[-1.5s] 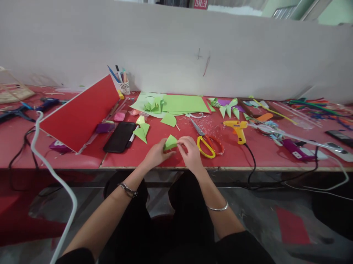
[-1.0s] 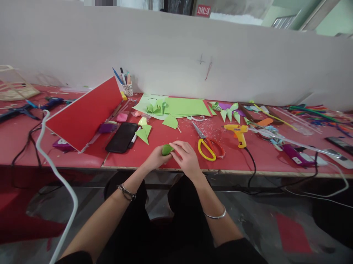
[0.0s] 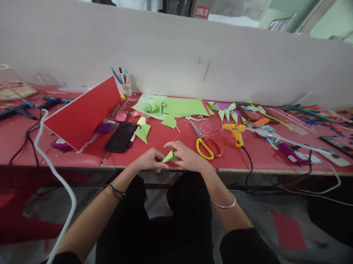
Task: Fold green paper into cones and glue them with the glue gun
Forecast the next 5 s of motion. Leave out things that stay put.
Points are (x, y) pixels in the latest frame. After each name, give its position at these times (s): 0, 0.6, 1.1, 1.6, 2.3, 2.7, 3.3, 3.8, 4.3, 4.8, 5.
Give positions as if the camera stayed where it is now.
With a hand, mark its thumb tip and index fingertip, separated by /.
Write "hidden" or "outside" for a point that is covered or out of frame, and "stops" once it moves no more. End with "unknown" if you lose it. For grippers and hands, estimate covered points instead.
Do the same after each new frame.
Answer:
left hand: (170, 168)/(162, 169) (169, 173)/(161, 173) (172, 160)/(166, 170) (167, 153)/(163, 166) (161, 150)/(165, 167) (162, 148)/(165, 164) (163, 152)/(161, 168) (165, 157)/(167, 156) (167, 158)/(171, 153) (168, 159)/(174, 150) (169, 159)/(175, 150)
right hand: (171, 160)/(170, 164) (169, 169)/(169, 168) (166, 167)/(167, 168) (164, 165)/(164, 164) (163, 159)/(164, 159) (165, 155)/(167, 156) (171, 151)/(172, 154) (171, 148)/(174, 152) (172, 151)/(174, 150) (176, 150)/(174, 144) (174, 155)/(173, 148)

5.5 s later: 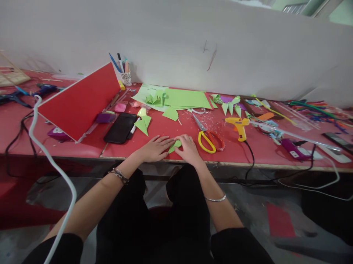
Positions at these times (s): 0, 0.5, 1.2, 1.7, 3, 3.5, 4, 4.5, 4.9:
right hand: (175, 148)/(174, 140) (173, 150)/(175, 141) (175, 152)/(172, 146) (173, 155)/(171, 156) (170, 151)/(172, 152) (170, 151)/(172, 152) (174, 149)/(176, 149) (173, 148)/(176, 144) (177, 144)/(177, 139)

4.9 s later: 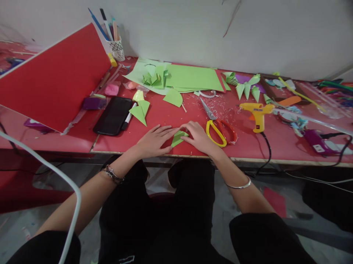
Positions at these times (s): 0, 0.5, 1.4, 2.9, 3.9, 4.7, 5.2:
green folded paper cone: (179, 138) (178, 138) (180, 139) (173, 140) (173, 131) stops
yellow hot glue gun: (258, 112) (258, 112) (258, 112) (258, 112) (258, 112) (243, 101) (209, 117)
left hand: (173, 148)/(180, 129) (171, 148)/(178, 130) (171, 148)/(179, 133) (167, 158)/(174, 133) (174, 160)/(179, 140) (176, 156)/(175, 133) (177, 150)/(177, 130)
right hand: (181, 137)/(180, 130) (178, 153)/(172, 145) (191, 142)/(185, 131) (180, 145)/(170, 141) (253, 126)/(248, 123) (241, 114)/(242, 112) (207, 130)/(217, 117)

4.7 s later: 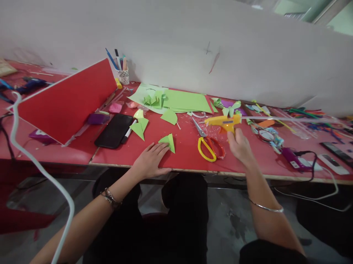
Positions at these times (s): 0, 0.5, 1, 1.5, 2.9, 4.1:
yellow hot glue gun: (226, 122) (200, 134) (194, 138) (194, 138) (193, 138) (191, 129)
right hand: (226, 133)/(227, 132) (198, 145)/(206, 134) (196, 148)/(199, 139) (198, 146)/(199, 140) (200, 145)/(200, 140) (198, 137)/(198, 130)

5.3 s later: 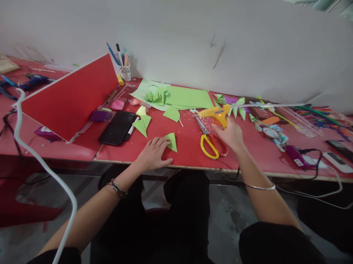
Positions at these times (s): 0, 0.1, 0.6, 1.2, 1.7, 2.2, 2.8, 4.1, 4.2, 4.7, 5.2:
green folded paper cone: (172, 142) (170, 141) (169, 146) (164, 153) (165, 150) (163, 144) (164, 145) (164, 146) (164, 147) (168, 148) (163, 144)
yellow hot glue gun: (217, 114) (230, 115) (246, 128) stops
left hand: (171, 158)/(170, 144) (169, 154)/(168, 140) (160, 164)/(165, 152) (158, 160)/(159, 159) (160, 148)/(158, 147) (157, 147)/(157, 137) (163, 163)/(165, 149) (157, 156)/(157, 147) (159, 154)/(160, 144) (165, 149)/(165, 148) (164, 147)/(163, 143)
right hand: (213, 125)/(222, 119) (227, 125)/(232, 122) (245, 136)/(246, 134) (249, 142)/(255, 139) (202, 157)/(198, 154) (173, 156)/(168, 149) (173, 156)/(169, 152) (188, 151)/(182, 147) (185, 150)/(180, 148) (189, 138)/(185, 137) (185, 116)/(182, 115)

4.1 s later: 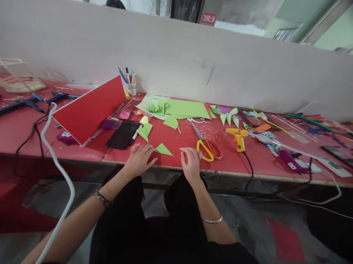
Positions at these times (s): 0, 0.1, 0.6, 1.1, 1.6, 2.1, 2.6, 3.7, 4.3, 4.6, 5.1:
green folded paper cone: (164, 150) (164, 150) (167, 152) (163, 148) (167, 129) (168, 127) (171, 127) (171, 125) (171, 125) (170, 124) (165, 117)
left hand: (157, 158)/(157, 151) (159, 157)/(160, 148) (164, 152)/(165, 152) (164, 151)/(163, 147) (161, 127)/(165, 129) (167, 123)/(168, 124) (171, 124)/(166, 129) (172, 124)/(167, 132) (172, 124)/(167, 132) (172, 124)/(167, 132) (168, 119)/(164, 128)
right hand: (184, 153)/(179, 150) (181, 152)/(177, 151) (185, 141)/(181, 141) (181, 123)/(178, 122) (179, 118)/(178, 117) (170, 125)/(173, 129) (172, 124)/(174, 128) (172, 127)/(175, 132) (172, 129)/(175, 133) (173, 129)/(174, 133) (174, 127)/(174, 131)

